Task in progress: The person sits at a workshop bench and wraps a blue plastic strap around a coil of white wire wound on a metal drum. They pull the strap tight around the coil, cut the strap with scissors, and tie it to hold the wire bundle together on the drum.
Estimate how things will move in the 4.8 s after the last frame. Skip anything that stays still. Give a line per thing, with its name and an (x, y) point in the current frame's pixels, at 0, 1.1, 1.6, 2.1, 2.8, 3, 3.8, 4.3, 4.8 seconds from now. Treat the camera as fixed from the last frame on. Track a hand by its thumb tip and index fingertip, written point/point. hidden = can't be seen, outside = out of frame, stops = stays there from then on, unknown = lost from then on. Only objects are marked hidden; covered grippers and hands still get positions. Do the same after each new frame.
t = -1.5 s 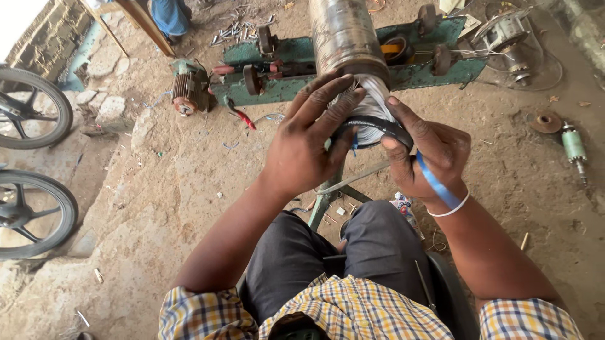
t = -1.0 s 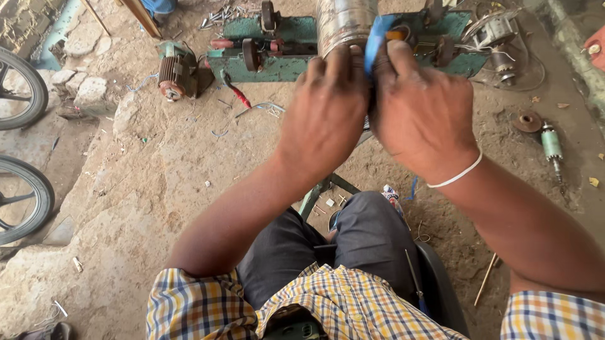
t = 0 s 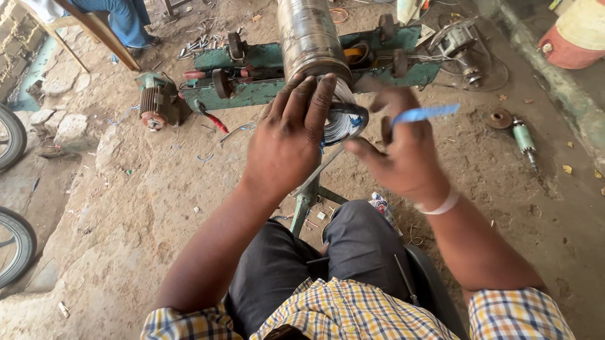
blue plastic strap: (416, 114) (353, 56) (322, 74) (319, 78) (313, 84) (315, 84) (323, 85) (318, 74) (383, 112)
metal drum with white wire coil: (315, 55) (303, 54) (304, 55) (309, 58) (309, 55) (308, 54) (307, 53) (304, 55) (296, 57)
left hand: (317, 117)/(325, 75) (325, 123)/(325, 109) (326, 125)/(321, 117) (334, 135)/(321, 130) (338, 126)/(326, 132) (338, 126)/(325, 132) (335, 125)/(322, 130) (322, 132)/(317, 129) (313, 153)/(306, 139)
right hand: (348, 142)/(369, 106) (350, 61)/(344, 46) (361, 72)/(332, 54) unknown

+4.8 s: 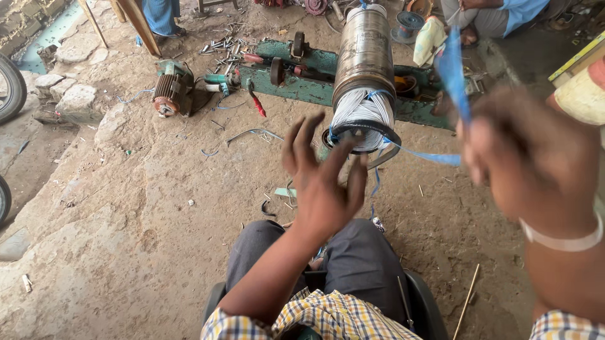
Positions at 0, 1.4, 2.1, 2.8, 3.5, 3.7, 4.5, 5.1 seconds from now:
blue plastic strap: (452, 132) (384, 91) (381, 97) (422, 93) (400, 150) (403, 140) (400, 144) (396, 147)
left hand: (359, 161)/(353, 147) (373, 136)/(365, 120) (374, 138)/(365, 113) (371, 138)/(362, 131) (396, 204)/(405, 191) (393, 200)/(412, 184) (381, 135)/(391, 104) (376, 133)/(381, 111)
right hand: (462, 132)/(452, 111) (418, 95)/(400, 85) (414, 106)/(396, 95) (413, 91)/(390, 72) (409, 163)/(405, 163) (410, 167)/(401, 165) (407, 171)/(401, 178) (404, 176)/(389, 183)

